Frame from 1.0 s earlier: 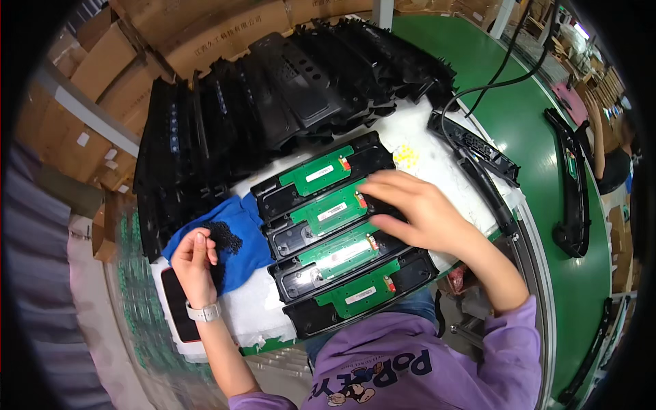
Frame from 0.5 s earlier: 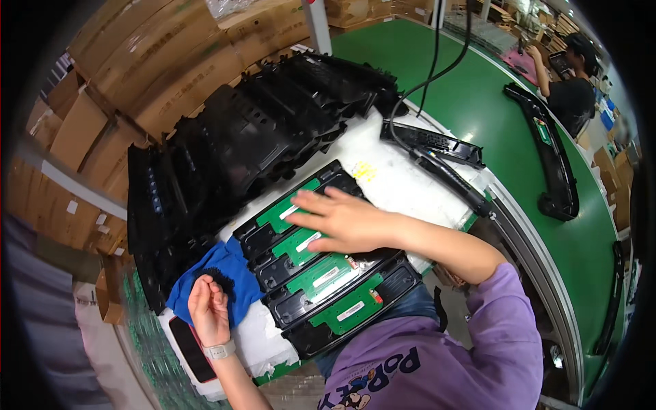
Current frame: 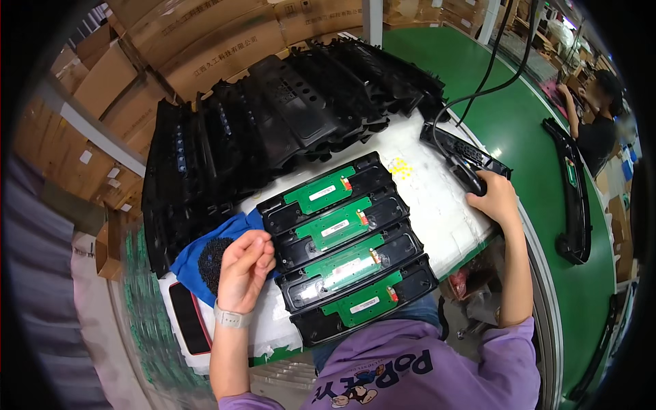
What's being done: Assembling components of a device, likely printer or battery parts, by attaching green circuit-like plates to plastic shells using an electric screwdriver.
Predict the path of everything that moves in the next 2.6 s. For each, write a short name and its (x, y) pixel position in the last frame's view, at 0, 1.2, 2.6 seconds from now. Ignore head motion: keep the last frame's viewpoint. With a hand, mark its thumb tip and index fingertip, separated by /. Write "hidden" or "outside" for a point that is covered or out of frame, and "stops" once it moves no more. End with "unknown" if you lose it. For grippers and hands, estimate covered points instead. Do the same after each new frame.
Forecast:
black electric screwdriver: (475, 182) (337, 116) (271, 148)
left hand: (258, 238)/(266, 236) (317, 244)/(318, 240) (274, 227)/(279, 224)
right hand: (473, 195)/(480, 175) (333, 94)/(298, 106) (252, 188)/(262, 175)

